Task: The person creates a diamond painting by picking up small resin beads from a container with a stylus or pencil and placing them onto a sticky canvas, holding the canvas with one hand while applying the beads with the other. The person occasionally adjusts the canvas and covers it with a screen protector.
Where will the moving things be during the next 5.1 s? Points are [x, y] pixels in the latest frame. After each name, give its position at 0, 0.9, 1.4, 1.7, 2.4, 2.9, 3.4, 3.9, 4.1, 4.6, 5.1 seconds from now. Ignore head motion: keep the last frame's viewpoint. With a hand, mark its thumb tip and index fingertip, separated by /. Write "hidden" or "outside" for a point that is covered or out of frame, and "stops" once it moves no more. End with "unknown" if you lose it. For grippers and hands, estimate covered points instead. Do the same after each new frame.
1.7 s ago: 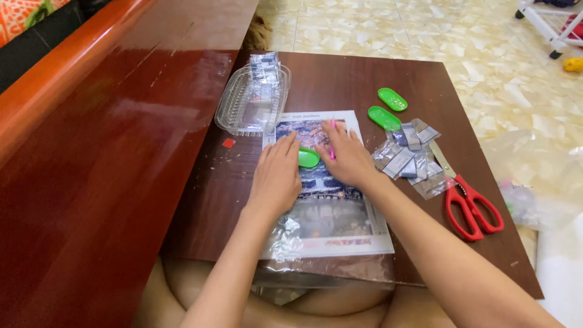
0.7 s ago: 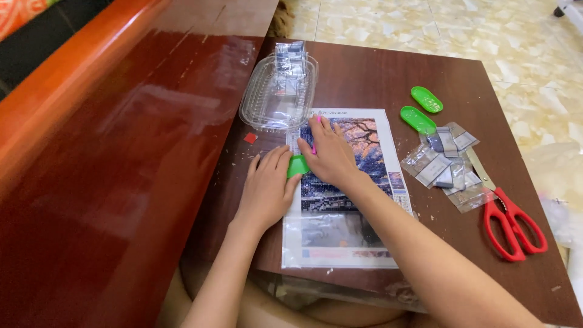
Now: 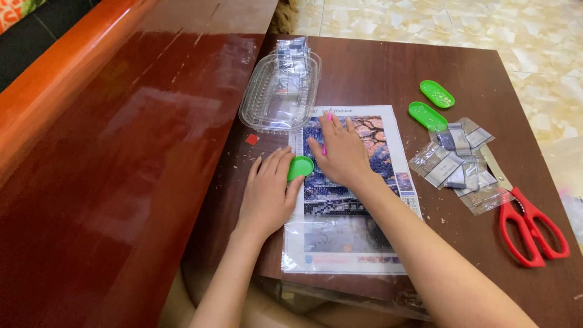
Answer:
empty green oval bead tray: [295, 169] [301, 159] [301, 161] [301, 162] [376, 172] [383, 173] stops
pink stylus pen: [327, 134] [330, 129] [366, 127] [419, 130] [459, 181] [471, 199] [537, 202] [563, 214] [532, 220] [517, 214] [505, 211]
left hand: [303, 177]/[294, 156] [309, 169]/[301, 147] [308, 169]/[300, 149] [309, 173]/[300, 151] [379, 182]/[367, 148] [289, 187]/[269, 167] [292, 189]/[280, 169] [386, 247]/[387, 222] [368, 241]/[369, 221] [280, 197]/[278, 185] [279, 190]/[270, 186]
right hand: [310, 140]/[322, 120] [315, 134]/[326, 115] [348, 130]/[364, 115] [395, 134]/[412, 111] [436, 178]/[443, 159] [447, 187]/[443, 175] [566, 186]/[536, 166] [560, 194]/[552, 187] [508, 194]/[508, 191] [505, 192]/[496, 199] [490, 190]/[478, 200]

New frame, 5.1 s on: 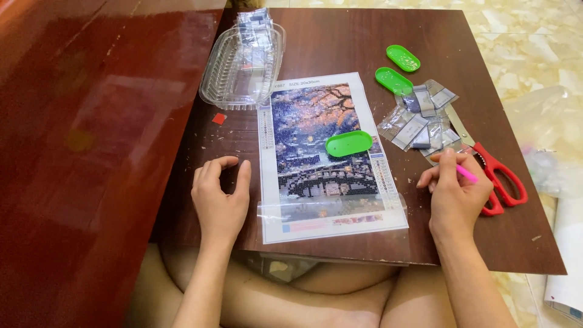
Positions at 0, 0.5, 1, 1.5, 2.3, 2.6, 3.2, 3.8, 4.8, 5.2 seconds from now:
empty green oval bead tray: [349, 143] [349, 143] [349, 143] [349, 143] [349, 143] [349, 143] [345, 147] [456, 94] [393, 140] [391, 141]
pink stylus pen: [461, 170] [461, 171] [470, 183] [472, 193] [476, 184] [403, 135] [380, 133] [498, 137] [443, 149] [440, 147]
left hand: [245, 168]/[237, 165] [247, 170]/[237, 167] [246, 171]/[238, 167] [245, 174]/[236, 171] [247, 175]/[238, 171] [253, 174]/[242, 169] [255, 172]/[245, 168] [254, 177]/[243, 171] stops
right hand: [447, 152]/[437, 162] [446, 152]/[437, 162] [428, 191]/[445, 180] [430, 202]/[445, 193] [437, 177]/[447, 168] [370, 160]/[380, 136] [355, 163]/[360, 137] [469, 125]/[486, 119] [397, 156]/[419, 143] [394, 156]/[415, 142]

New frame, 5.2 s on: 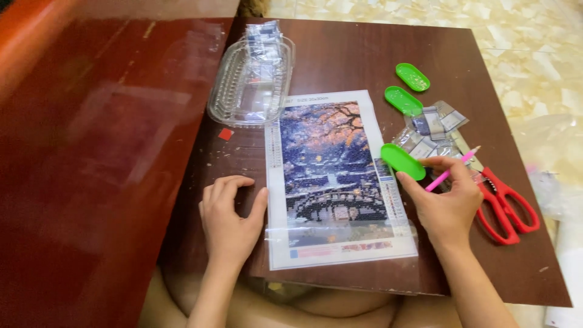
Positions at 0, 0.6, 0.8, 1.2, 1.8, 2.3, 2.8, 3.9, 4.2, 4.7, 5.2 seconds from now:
pink stylus pen: [452, 169] [472, 160] [459, 147] [440, 144] [430, 153] [409, 109] [389, 103] [378, 108] [375, 109] [395, 104] [433, 112]
left hand: [265, 195]/[253, 186] [313, 143]/[312, 120] [330, 133]/[321, 112] [304, 137]/[294, 114] [292, 144]/[286, 124] [294, 142]/[283, 120] [293, 141]/[286, 123] [293, 140]/[285, 123] [292, 139]/[285, 123] [290, 142]/[280, 123] [291, 147]/[283, 125]
right hand: [405, 176]/[427, 163] [413, 165]/[443, 149] [404, 159]/[431, 141] [399, 164]/[415, 147] [392, 168]/[410, 153] [401, 105]/[398, 94] [373, 101]/[373, 107] [363, 108]/[365, 112] [360, 108]/[362, 114] [380, 103]/[381, 107] [419, 107]/[419, 110]

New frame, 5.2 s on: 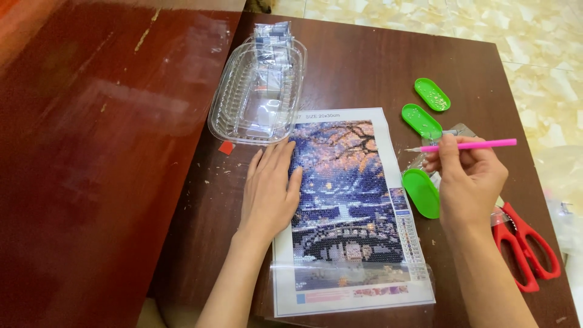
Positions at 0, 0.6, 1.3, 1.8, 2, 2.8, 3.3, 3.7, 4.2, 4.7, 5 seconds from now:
pink stylus pen: [463, 146] [477, 120] [420, 122] [391, 138] [387, 139] [465, 123] [487, 143] [490, 182] [416, 188] [379, 202] [360, 204]
left hand: [298, 170]/[290, 144] [296, 170]/[289, 143] [295, 168]/[288, 142] [296, 166]/[292, 143] [295, 165]/[292, 143] [292, 168]/[287, 143] [287, 169]/[283, 142] [264, 168]/[268, 152] [269, 171]/[270, 158] stops
right hand: [447, 139]/[446, 141] [465, 112]/[464, 114] [413, 128]/[405, 129] [379, 152]/[380, 146] [380, 152]/[383, 149] [451, 123]/[448, 118] [465, 139]/[457, 133] [490, 158]/[457, 162] [382, 200]/[382, 195] [359, 218]/[357, 211] [358, 214]/[359, 211]

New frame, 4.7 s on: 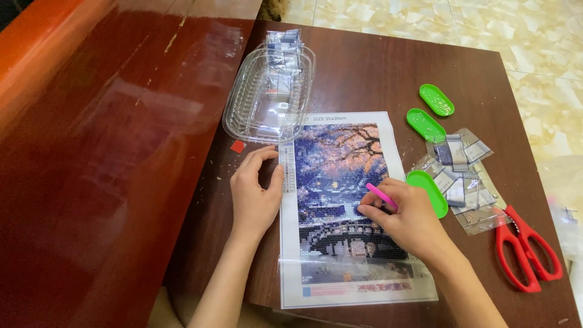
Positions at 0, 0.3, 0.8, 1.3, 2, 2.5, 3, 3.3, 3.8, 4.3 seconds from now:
pink stylus pen: [383, 198] [366, 200] [365, 201] [367, 194] [473, 149] [471, 151] [475, 154] [464, 157] [467, 161] [473, 160]
left hand: [279, 165]/[279, 154] [279, 166]/[279, 154] [280, 167]/[278, 155] [289, 172]/[285, 157] [311, 181]/[297, 160] [309, 184]/[300, 168] [315, 184]/[297, 156] [326, 175]/[312, 142] [334, 167]/[313, 153] [364, 158]/[342, 128]
right hand: [365, 213]/[363, 207] [364, 209]/[365, 207] [362, 208]/[367, 206] [374, 199]/[373, 198] [454, 147]/[453, 151] [451, 148]/[450, 152] [452, 151]/[451, 155] [443, 153]/[442, 160] [446, 158]/[446, 164] [454, 157]/[450, 163]

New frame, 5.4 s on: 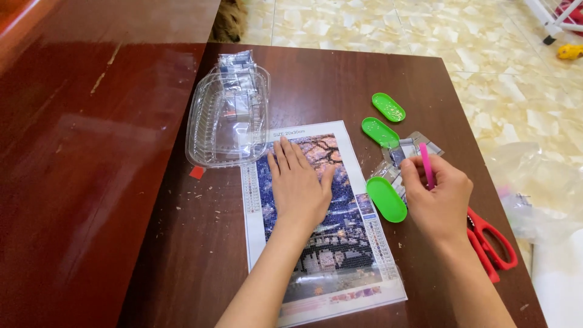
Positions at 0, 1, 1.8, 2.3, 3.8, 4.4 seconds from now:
pink stylus pen: [427, 167] [437, 172] [418, 253] [410, 260] hidden hidden
diamond painting canvas: [314, 215] [309, 217] [313, 230] [313, 230] [313, 230] [319, 223]
clear protective film: [330, 296] [330, 296] [330, 296] [330, 296] [312, 246] [320, 206]
left hand: [333, 165]/[293, 146] [352, 166]/[331, 139] [265, 273]/[247, 233] [280, 292]/[263, 243] [171, 225]/[212, 211] [306, 257]/[296, 212]
right hand: [408, 166]/[405, 168] [416, 170]/[414, 173] [417, 266]/[421, 263] [410, 266]/[415, 255] [436, 208]/[370, 205] [391, 166]/[373, 159]

